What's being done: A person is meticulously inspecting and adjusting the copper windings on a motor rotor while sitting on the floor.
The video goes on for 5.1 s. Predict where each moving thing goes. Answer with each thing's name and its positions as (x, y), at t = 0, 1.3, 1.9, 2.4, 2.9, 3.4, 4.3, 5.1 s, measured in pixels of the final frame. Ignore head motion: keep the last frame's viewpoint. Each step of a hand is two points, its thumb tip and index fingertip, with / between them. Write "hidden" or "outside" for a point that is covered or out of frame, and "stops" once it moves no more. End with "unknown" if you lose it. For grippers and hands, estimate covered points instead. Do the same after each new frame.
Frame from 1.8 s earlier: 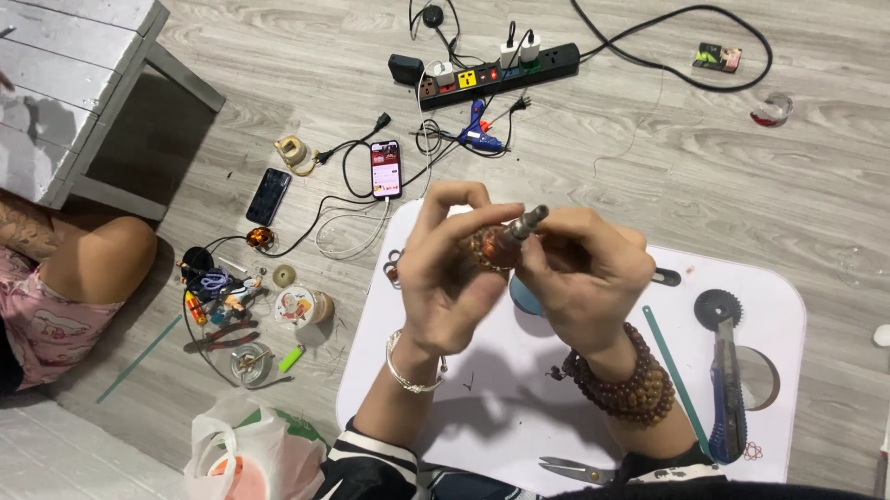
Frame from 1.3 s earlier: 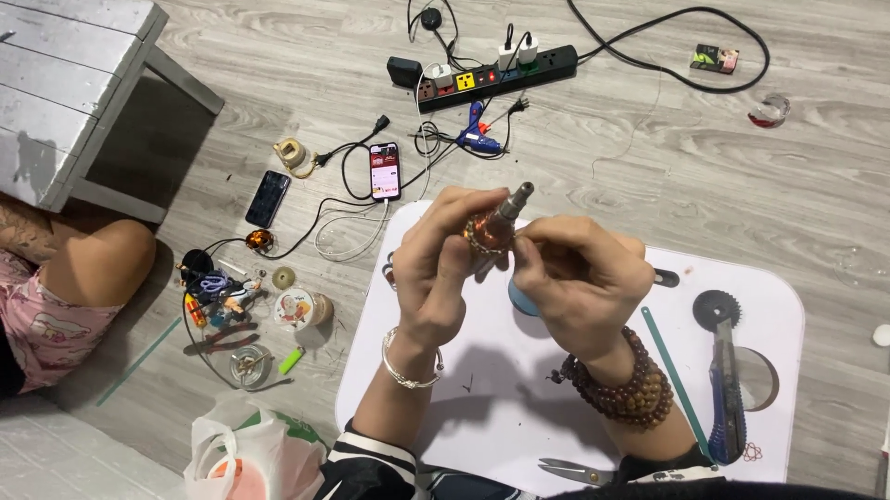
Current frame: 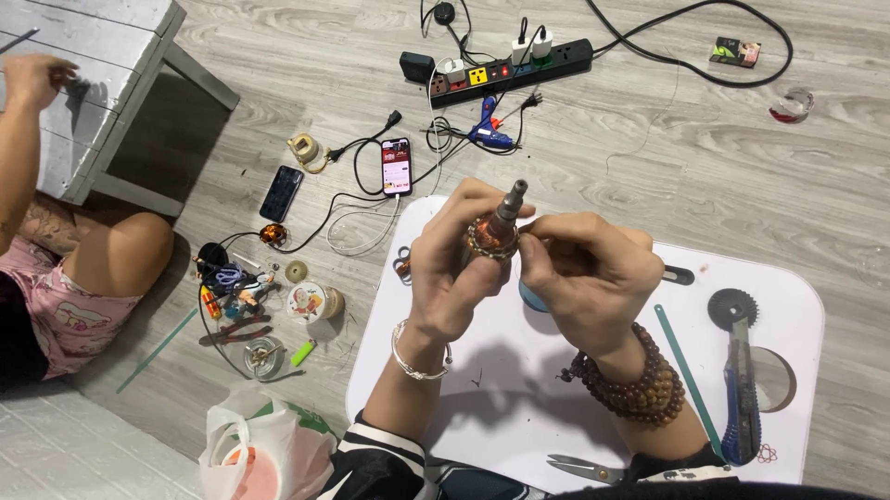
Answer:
copper-wound motor rotor: (494, 232) (482, 229) (500, 214) (490, 224) (489, 228) (491, 225) (493, 214) (486, 227)
left hand: (498, 260)/(521, 207) (490, 254)/(506, 202) (490, 235)/(506, 165) (480, 246)/(503, 188) (481, 250)/(502, 194) (486, 250)/(506, 197) (467, 227)/(503, 173) (481, 251)/(506, 194)

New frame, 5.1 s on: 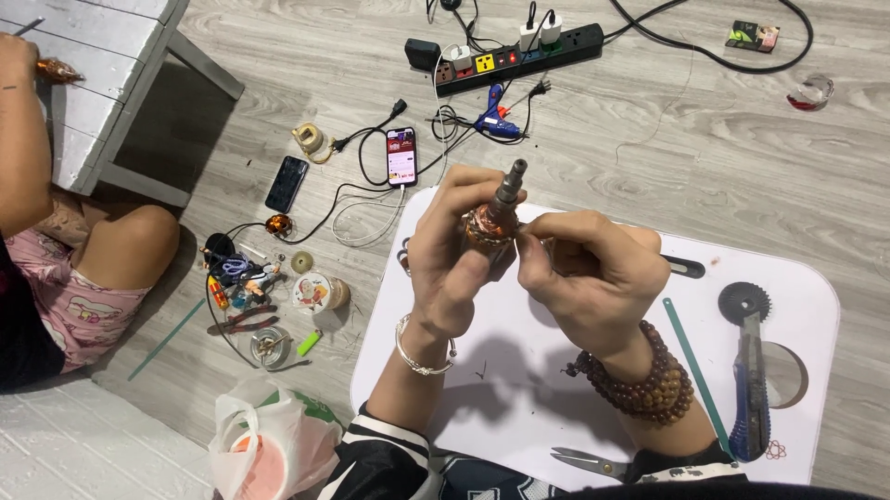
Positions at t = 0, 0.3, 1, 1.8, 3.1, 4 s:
left hand: (485, 249)/(511, 188) (488, 234)/(505, 166) (488, 242)/(506, 186) (489, 254)/(510, 198) (467, 228)/(507, 188) (502, 243)/(509, 176)

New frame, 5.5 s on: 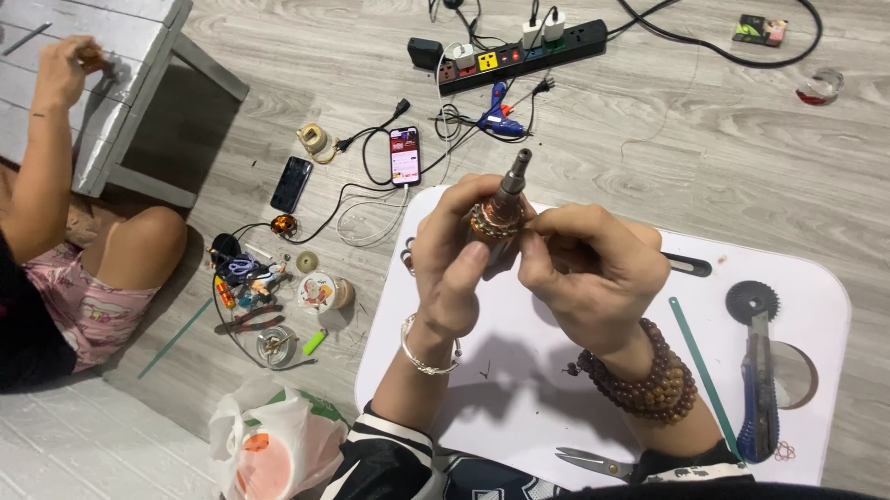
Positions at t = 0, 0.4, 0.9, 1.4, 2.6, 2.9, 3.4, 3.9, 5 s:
left hand: (479, 239)/(509, 177) (489, 244)/(511, 187) (489, 250)/(508, 192) (492, 255)/(506, 190) (467, 225)/(509, 172) (489, 247)/(510, 181) (499, 261)/(520, 191) (471, 223)/(512, 171) (490, 260)/(517, 195)
right hand: (520, 226)/(529, 235) (517, 224)/(527, 238) (520, 226)/(528, 242) (514, 231)/(526, 243) (517, 230)/(529, 241) (521, 233)/(530, 242) (527, 228)/(536, 237) (529, 227)/(537, 233) (535, 234)/(546, 242)

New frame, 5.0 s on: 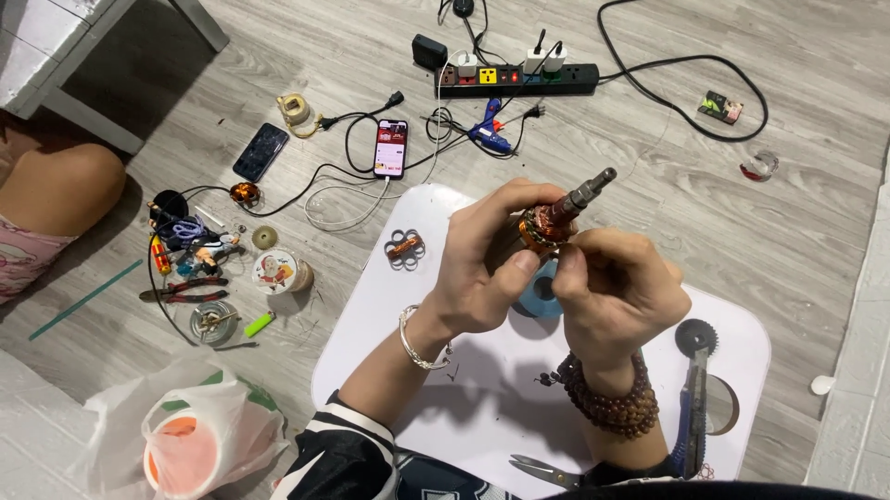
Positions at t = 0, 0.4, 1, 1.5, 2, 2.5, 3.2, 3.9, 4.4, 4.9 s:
left hand: (534, 251)/(564, 197) (536, 253)/(561, 201) (534, 216)/(572, 168) (529, 236)/(556, 188) (536, 246)/(554, 190) (543, 248)/(561, 187) (526, 231)/(550, 179) (531, 239)/(551, 185) (538, 247)/(553, 189) (525, 256)/(550, 201)

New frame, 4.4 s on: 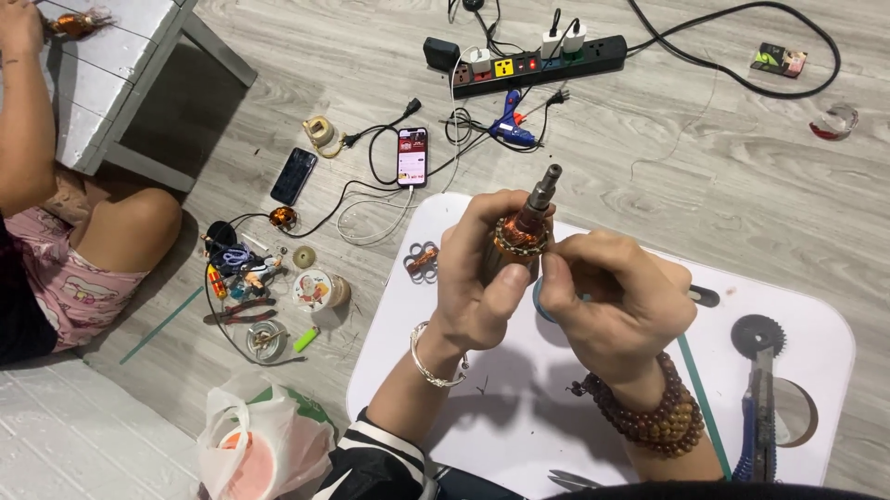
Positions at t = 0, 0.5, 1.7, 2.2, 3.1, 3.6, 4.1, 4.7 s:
left hand: (526, 264)/(543, 195) (515, 274)/(540, 209) (520, 261)/(543, 199) (521, 262)/(541, 199) (517, 263)/(550, 206) (526, 273)/(544, 220) (508, 260)/(523, 194) (507, 248)/(538, 184)
right hand: (542, 244)/(553, 257) (546, 250)/(554, 256) (539, 264)/(554, 267) (535, 261)/(549, 264) (539, 252)/(548, 255) (530, 260)/(540, 264) (538, 248)/(545, 251) (535, 247)/(545, 256)

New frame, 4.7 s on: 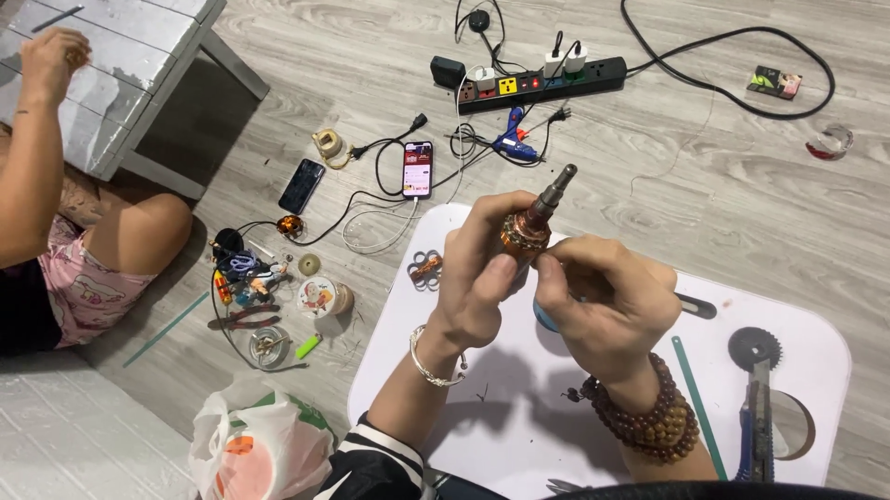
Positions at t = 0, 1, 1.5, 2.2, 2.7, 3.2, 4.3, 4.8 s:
left hand: (509, 252)/(539, 193) (507, 254)/(542, 197) (520, 267)/(545, 198) (517, 263)/(546, 205) (521, 255)/(543, 192) (513, 268)/(537, 205) (509, 264)/(534, 209) (503, 254)/(535, 199)

